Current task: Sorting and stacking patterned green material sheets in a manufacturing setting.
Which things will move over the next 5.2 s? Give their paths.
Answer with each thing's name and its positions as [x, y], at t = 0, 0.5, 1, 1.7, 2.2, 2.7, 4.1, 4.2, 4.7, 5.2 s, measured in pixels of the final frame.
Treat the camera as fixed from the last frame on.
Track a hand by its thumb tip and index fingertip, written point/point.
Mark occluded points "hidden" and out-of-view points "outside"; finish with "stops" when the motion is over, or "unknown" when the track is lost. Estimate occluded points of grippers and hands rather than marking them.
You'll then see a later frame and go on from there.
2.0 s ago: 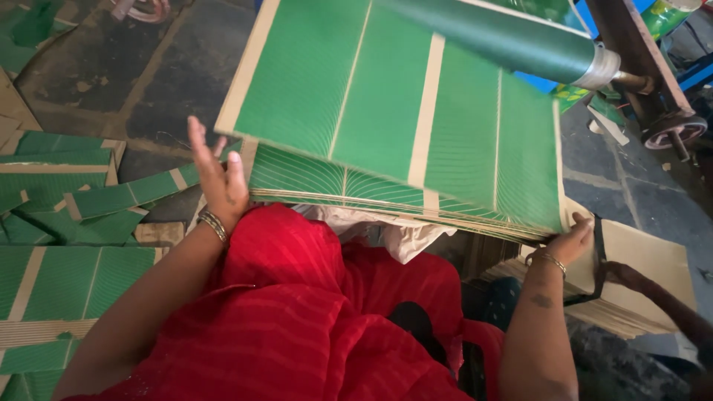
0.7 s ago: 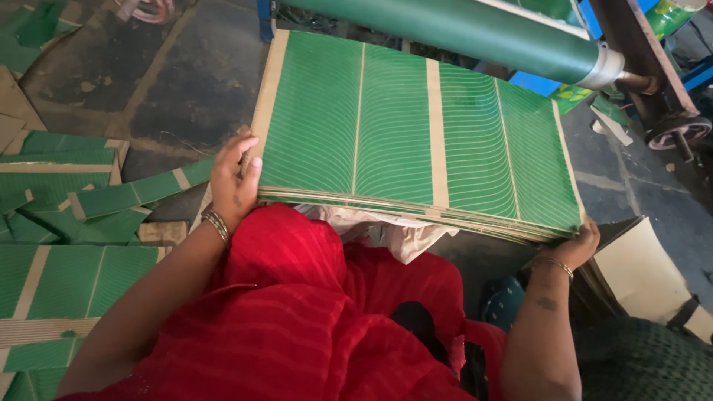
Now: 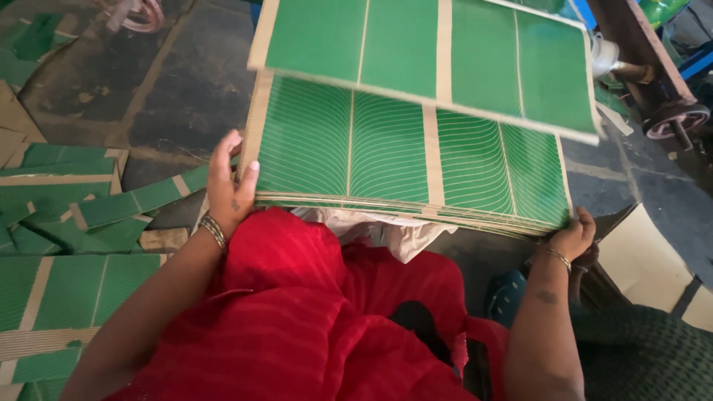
thick stack of green patterned sheets: [407, 145] [410, 137] [408, 179] [405, 132] [403, 179] [404, 147] [407, 160] [406, 166] [418, 132] [416, 169]
left hand: [255, 163]/[239, 135] [244, 165]/[235, 132] [240, 160]/[202, 124] [256, 162]/[248, 143] [249, 160]/[216, 125] [239, 159]/[238, 143] [251, 164]/[233, 138] [250, 165]/[230, 134] [253, 164]/[251, 141] [249, 165]/[231, 131]
right hand: [577, 220]/[581, 206] [589, 217]/[585, 209] [598, 217]/[589, 206] [574, 221]/[582, 210] [596, 218]/[589, 210] [605, 223]/[582, 207] [599, 220]/[575, 207] [602, 220]/[577, 207] [608, 225]/[595, 209] [626, 230]/[614, 211]

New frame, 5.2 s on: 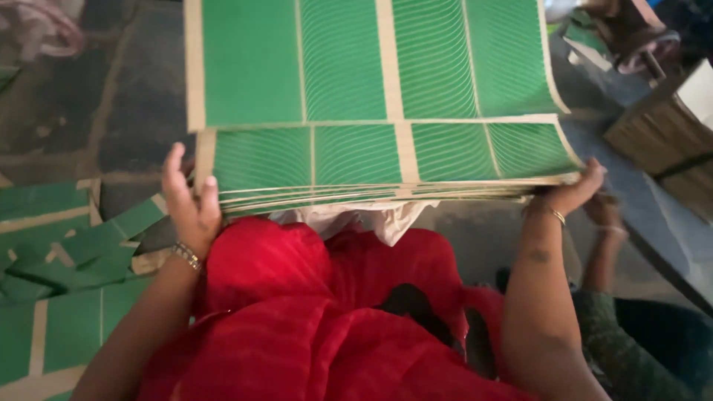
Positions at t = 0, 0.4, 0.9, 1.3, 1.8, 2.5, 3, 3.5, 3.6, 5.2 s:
thick stack of green patterned sheets: [384, 150] [392, 124] [372, 125] [380, 122] [355, 138] [353, 137] [349, 138] [357, 135] [358, 135] [436, 189]
left hand: [210, 180]/[182, 148] [187, 190]/[189, 157] [213, 190]/[207, 163] [185, 175]/[160, 143] [190, 173]/[181, 150] [195, 177]/[180, 155] [194, 176]/[170, 152] [188, 187]/[142, 154] [189, 186]/[144, 152] [263, 29]/[263, 32]
right hand: [606, 171]/[592, 154] [590, 178]/[582, 169] [545, 167]/[541, 162] [578, 172]/[566, 160] [568, 162]/[572, 154] [587, 160]/[578, 146] [588, 162]/[566, 144] [618, 178]/[617, 157] [618, 178]/[621, 159] [500, 248]/[514, 188]

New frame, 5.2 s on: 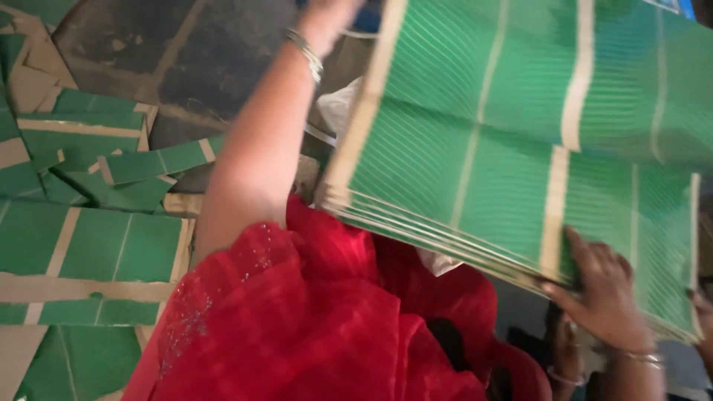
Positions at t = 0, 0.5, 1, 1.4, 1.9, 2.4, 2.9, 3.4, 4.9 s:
thick stack of green patterned sheets: [518, 206] [640, 250] [583, 243] stops
loose stack of green patterned sheets: [546, 72] [515, 69] [488, 66] [494, 85] [444, 155] [457, 144] [438, 161] [439, 158] [449, 157]
right hand: [546, 284]/[580, 229] [606, 331]/[630, 284] [511, 294]/[514, 246] [602, 223]/[618, 209] [628, 256]/[613, 255] [615, 252]/[621, 245] [711, 167]/[679, 159] [666, 171]/[688, 162] [473, 238]/[497, 194]

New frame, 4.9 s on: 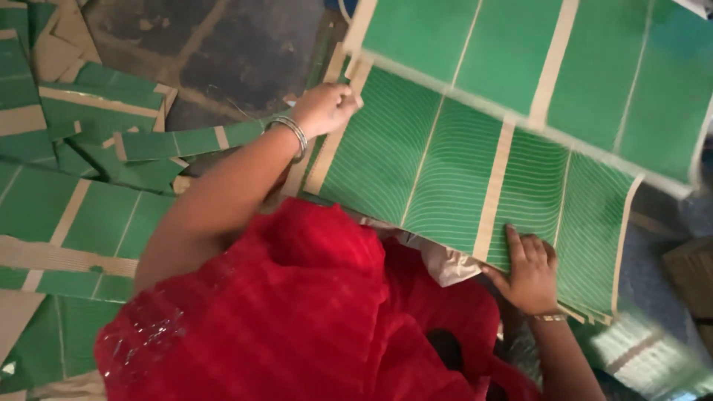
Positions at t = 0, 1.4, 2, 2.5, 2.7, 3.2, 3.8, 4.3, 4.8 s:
loose stack of green patterned sheets: [468, 184] [463, 212] [463, 185] [455, 228] [454, 237] [484, 183] [485, 175] [472, 170] [476, 181]
single green sheet with plain backing: hidden hidden hidden hidden hidden hidden [95, 83] [194, 71] [309, 58]
left hand: [358, 110]/[345, 101] [374, 10]/outside [360, 43]/[358, 22] [366, 33]/[370, 35] [362, 24]/[369, 34] [376, 9]/[379, 20] [53, 87]/[52, 78] outside unknown
right hand: [483, 267]/[512, 226] [480, 274]/[521, 239] [507, 312]/[531, 255] [479, 297]/[513, 242] [495, 315]/[521, 261] [485, 300]/[506, 247] [475, 257]/[508, 209] [462, 238]/[483, 213] [501, 215]/[526, 183]

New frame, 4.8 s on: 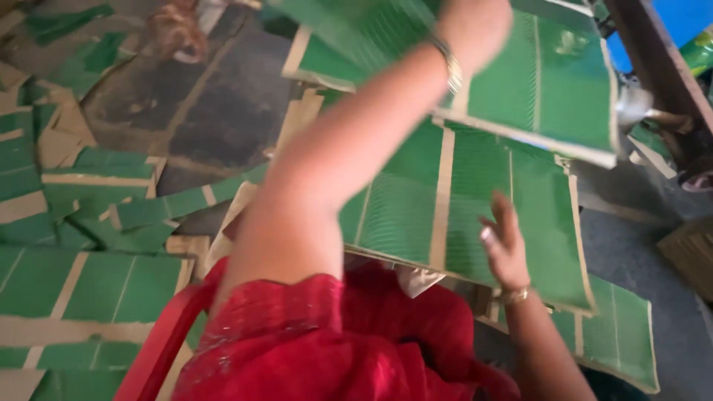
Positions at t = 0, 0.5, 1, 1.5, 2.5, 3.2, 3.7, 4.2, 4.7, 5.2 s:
loose stack of green patterned sheets: [446, 200] [441, 227] [434, 212] [431, 230] [415, 203] [424, 166] [409, 206] [416, 177] [414, 211] [417, 166]
single green sheet with plain backing: [265, 112] [387, 78] hidden hidden hidden hidden hidden hidden hidden hidden
right hand: [474, 231]/[494, 195] [555, 227]/[559, 198] [542, 290]/[566, 259] [492, 354]/[474, 295] [579, 252]/[568, 248] [503, 279]/[528, 231] [582, 252]/[574, 246] [595, 243]/[595, 245] [684, 158]/[655, 138] [614, 234]/[620, 230]

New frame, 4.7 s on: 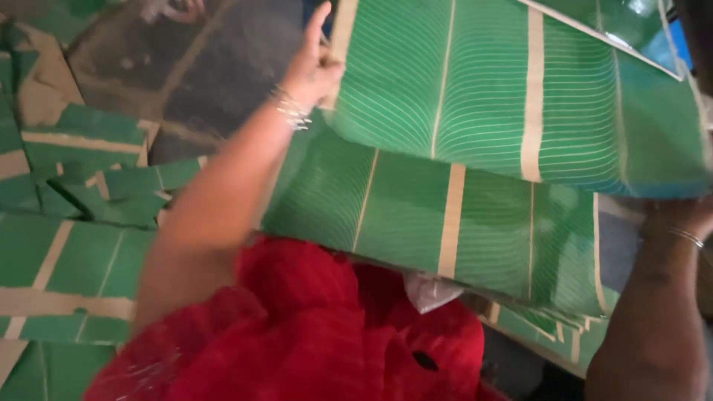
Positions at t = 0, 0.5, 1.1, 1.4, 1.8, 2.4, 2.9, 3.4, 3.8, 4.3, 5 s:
loose stack of green patterned sheets: [435, 212] [443, 166] [445, 194] [450, 158] [446, 183] [447, 157] [441, 160] [451, 189] [446, 172] [451, 163] [439, 158]
left hand: [345, 63]/[335, 19] [285, 113]/[287, 82] [286, 147]/[257, 109] [292, 150]/[285, 133] [290, 153]/[272, 144] [304, 164]/[280, 144] [281, 153]/[278, 138] [301, 159]/[281, 133] [289, 162]/[268, 139] [273, 154]/[262, 131] [281, 160]/[284, 139]
right hand: outside/[691, 158] [635, 252]/[642, 249] [626, 249]/[640, 242] [611, 263]/[604, 261] [620, 293]/[589, 284] [614, 254]/[593, 249] [586, 270]/[577, 269] [648, 286]/[597, 265] [642, 285]/[603, 260] [628, 276]/[599, 259] [590, 247]/[587, 248]

